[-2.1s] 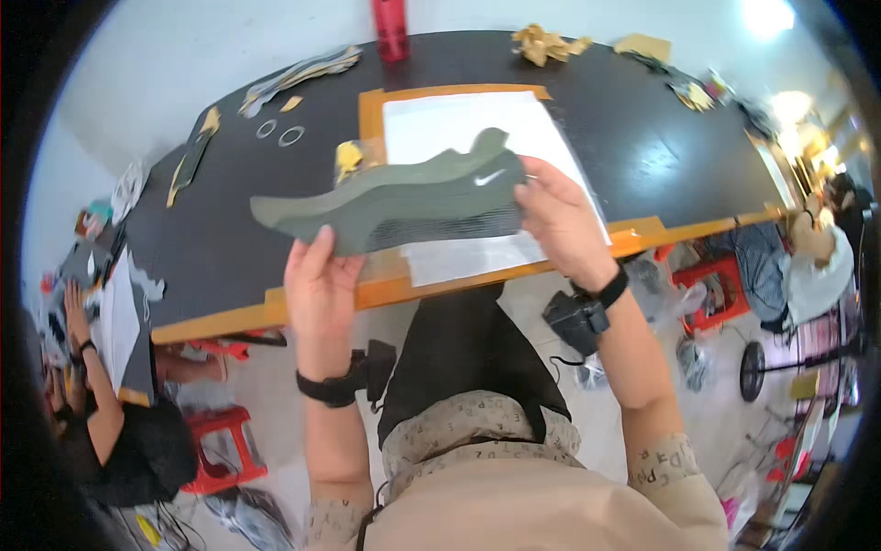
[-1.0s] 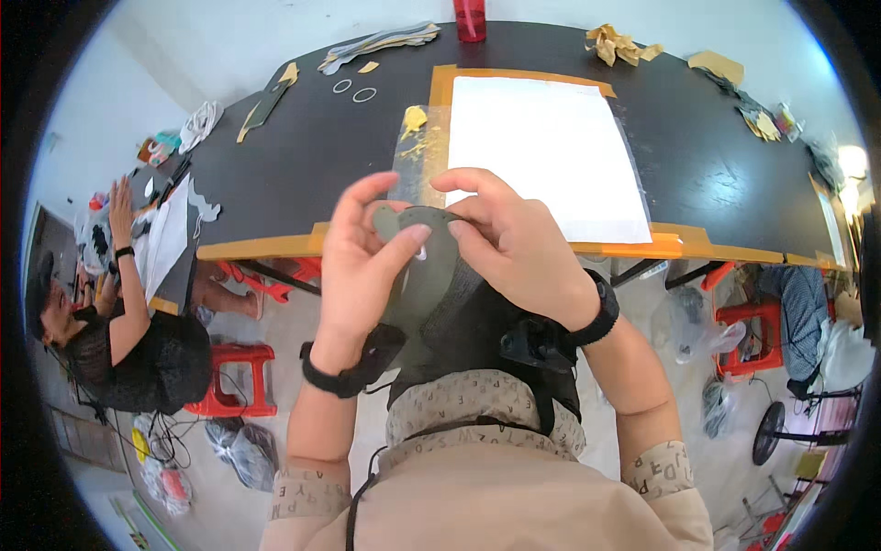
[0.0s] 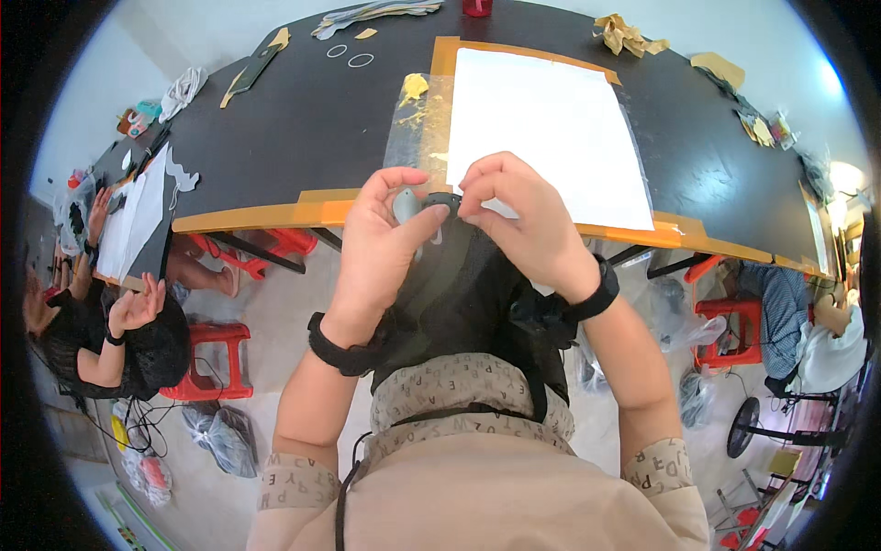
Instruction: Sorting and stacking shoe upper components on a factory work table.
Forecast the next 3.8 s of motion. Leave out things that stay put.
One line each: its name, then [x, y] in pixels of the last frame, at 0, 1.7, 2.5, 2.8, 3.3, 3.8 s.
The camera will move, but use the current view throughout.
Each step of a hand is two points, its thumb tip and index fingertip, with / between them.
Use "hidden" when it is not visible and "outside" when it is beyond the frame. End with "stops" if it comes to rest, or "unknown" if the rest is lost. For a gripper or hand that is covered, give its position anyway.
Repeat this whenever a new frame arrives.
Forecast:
left hand: [444, 212]/[426, 179] [413, 250]/[400, 185] [134, 184]/[134, 169] [163, 167]/[150, 145] [557, 238]/[596, 198] [554, 218]/[571, 163]
right hand: [474, 216]/[469, 208] [453, 230]/[453, 224] [336, 295]/[334, 290] [538, 327]/[533, 323] [594, 404]/[597, 402] [558, 377]/[555, 379]

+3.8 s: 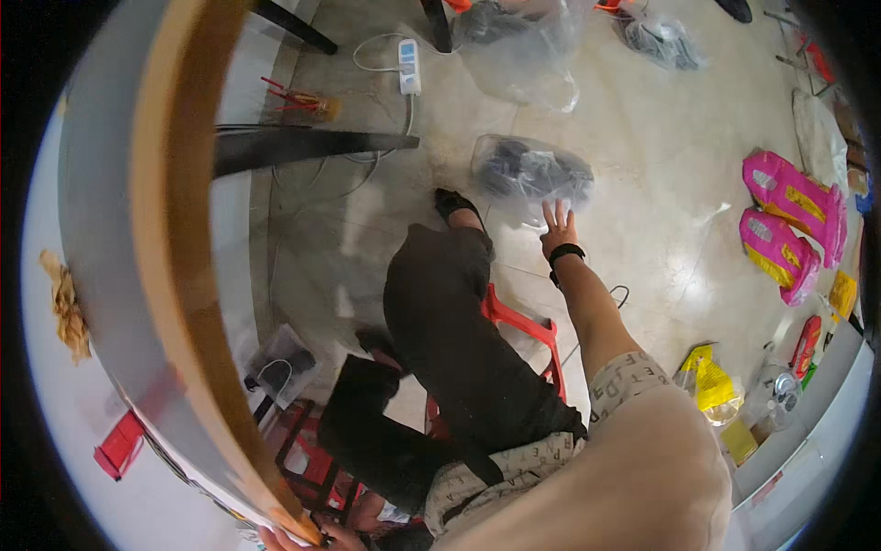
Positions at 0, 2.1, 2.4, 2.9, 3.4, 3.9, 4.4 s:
clear plastic bag with red label: [531, 176] [446, 409] [443, 414] [430, 413] [417, 409] [459, 337] [437, 276]
left hand: [321, 519]/[272, 531] outside outside outside outside outside [414, 525]/[372, 523]
right hand: [543, 236]/[545, 234] outside outside [434, 502]/[415, 486] [485, 421]/[466, 405] [629, 324]/[594, 313] [490, 437]/[464, 418]

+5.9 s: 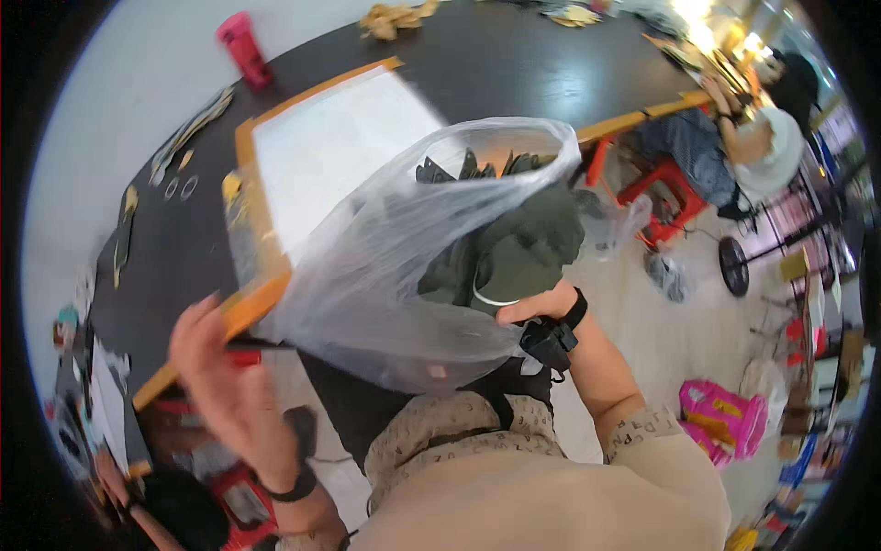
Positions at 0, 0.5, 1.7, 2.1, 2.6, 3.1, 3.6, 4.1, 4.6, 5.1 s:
clear plastic bag with red label: [399, 275] [405, 305] [411, 340] [429, 291] [401, 309] [333, 381] [291, 311] [285, 221] [281, 231] [269, 233]
gray bundle of shoe pieces: [530, 241] hidden [629, 58] [472, 51] [480, 62] stops
dark green bundle of shoe pieces: [454, 255] hidden outside [479, 22] [479, 25] [480, 29] stops
white rubber band: hidden hidden [645, 1] hidden hidden hidden hidden [496, 37] stops
left hand: [272, 352]/[231, 312] [373, 405]/[335, 346] [312, 375]/[308, 348] [370, 400]/[371, 371] [347, 411]/[357, 383] [274, 503]/[267, 477] [74, 350]/[85, 300] [124, 179]/[144, 175] [127, 262]/[133, 250] [233, 398]/[201, 373]
right hand: [495, 322]/[475, 274] [485, 381]/[435, 316] [696, 27]/[676, 11] [495, 60]/[481, 13] [507, 265]/[469, 205] [462, 350]/[439, 346] [397, 168]/[370, 156] [393, 181]/[396, 120] [384, 238]/[372, 179] [379, 236]/[371, 178]

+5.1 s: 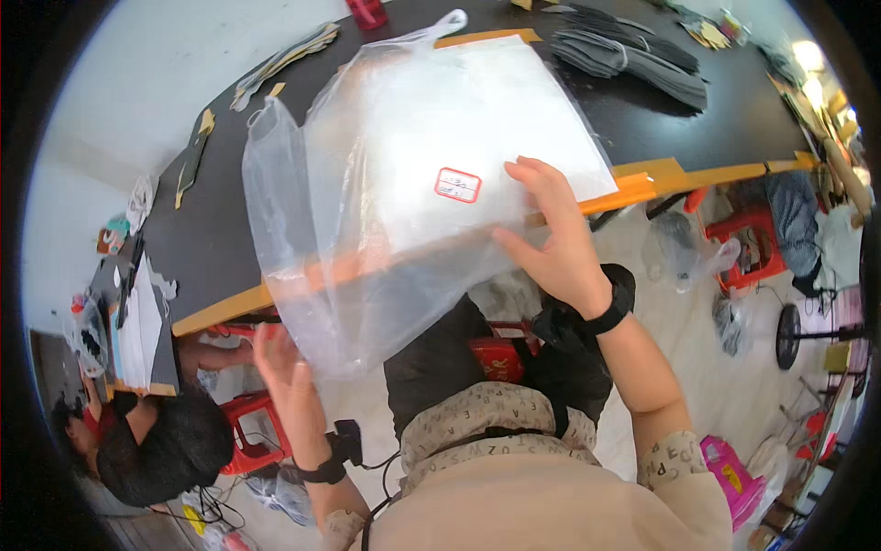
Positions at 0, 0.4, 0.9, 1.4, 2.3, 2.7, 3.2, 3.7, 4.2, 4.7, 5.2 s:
clear plastic bag with red label: [379, 200] [367, 185] [285, 182] [156, 265] [155, 278] stops
left hand: [299, 362]/[266, 325] [337, 331]/[282, 283] [207, 334]/[181, 314] [139, 346]/[127, 347] [183, 362]/[163, 353] [336, 301]/[316, 272] [370, 236]/[344, 207] [339, 252]/[315, 205] [333, 233]/[312, 201] [334, 232]/[312, 196] [341, 242]/[315, 234]
right hand: [503, 235]/[511, 173] [415, 292]/[372, 249] [338, 339]/[279, 334] [394, 329]/[346, 316] [420, 314]/[398, 291] [571, 258]/[563, 232] [667, 157]/[657, 134] [593, 151]/[580, 133] [532, 152]/[520, 140] [599, 180]/[586, 167] [672, 87]/[669, 80]

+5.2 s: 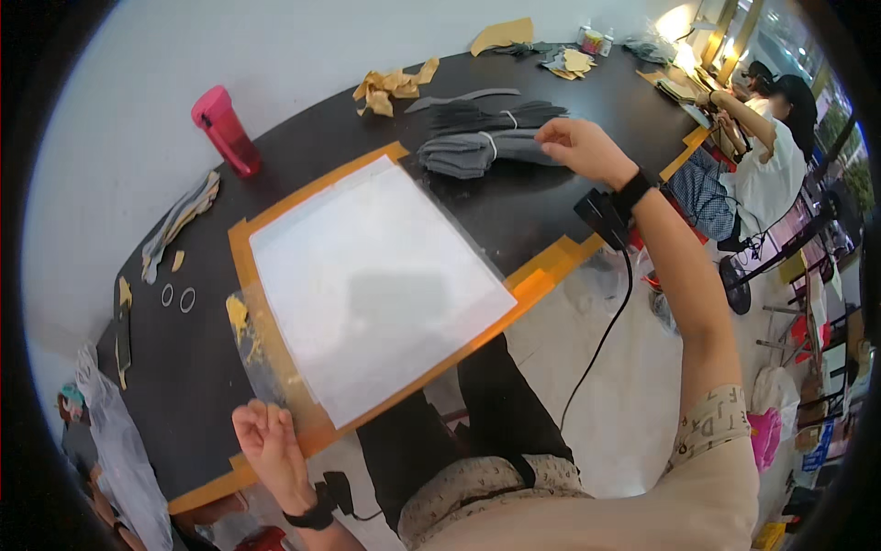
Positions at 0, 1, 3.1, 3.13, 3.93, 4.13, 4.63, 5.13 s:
single curved green shoe piece: [465, 95] [458, 109] [468, 97] [468, 96] [495, 109] [500, 136] [513, 206] [519, 205]
right hand: [541, 150]/[536, 142] [487, 115]/[466, 100] [494, 103]/[495, 101] [494, 99]/[496, 97] [542, 119]/[542, 114] [547, 158]/[548, 152] [532, 189]/[527, 183] [499, 130]/[492, 111]

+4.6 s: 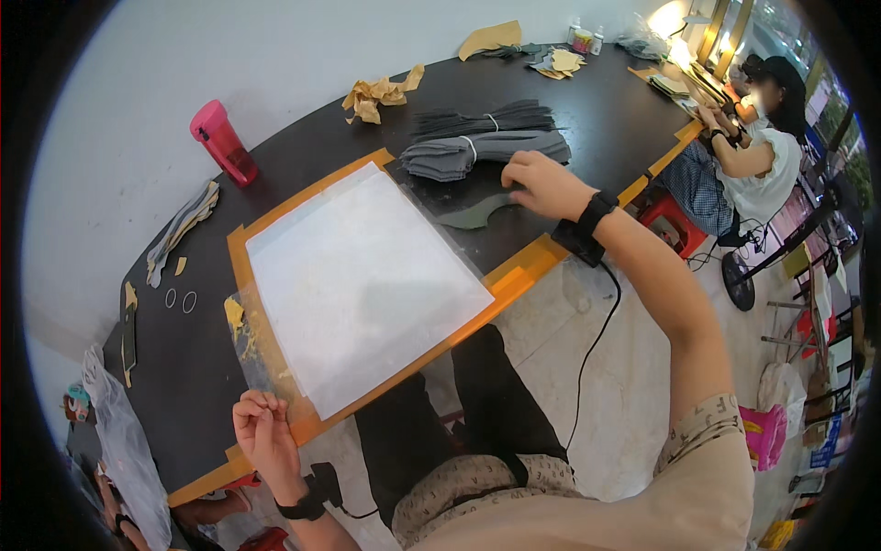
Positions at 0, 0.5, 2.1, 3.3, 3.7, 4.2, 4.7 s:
dark green bundle of shoe pieces: [485, 121] [475, 124] [268, 393] [221, 419] [229, 422] [241, 452] [226, 481]
white rubber band: [493, 121] hidden [259, 395] [400, 347] [372, 295] [244, 294] [192, 304]
left hand: [269, 411]/[259, 413] [270, 415]/[261, 421] [242, 391]/[257, 350] [185, 417]/[188, 405] [188, 427]/[193, 410] [212, 454]/[218, 439] [210, 483]/[213, 466]
right hand: [518, 189]/[512, 183] [486, 132]/[480, 114] [267, 368]/[255, 359] [404, 328]/[418, 326] [368, 278]/[382, 278] [238, 276]/[252, 281] [193, 304]/[192, 294]

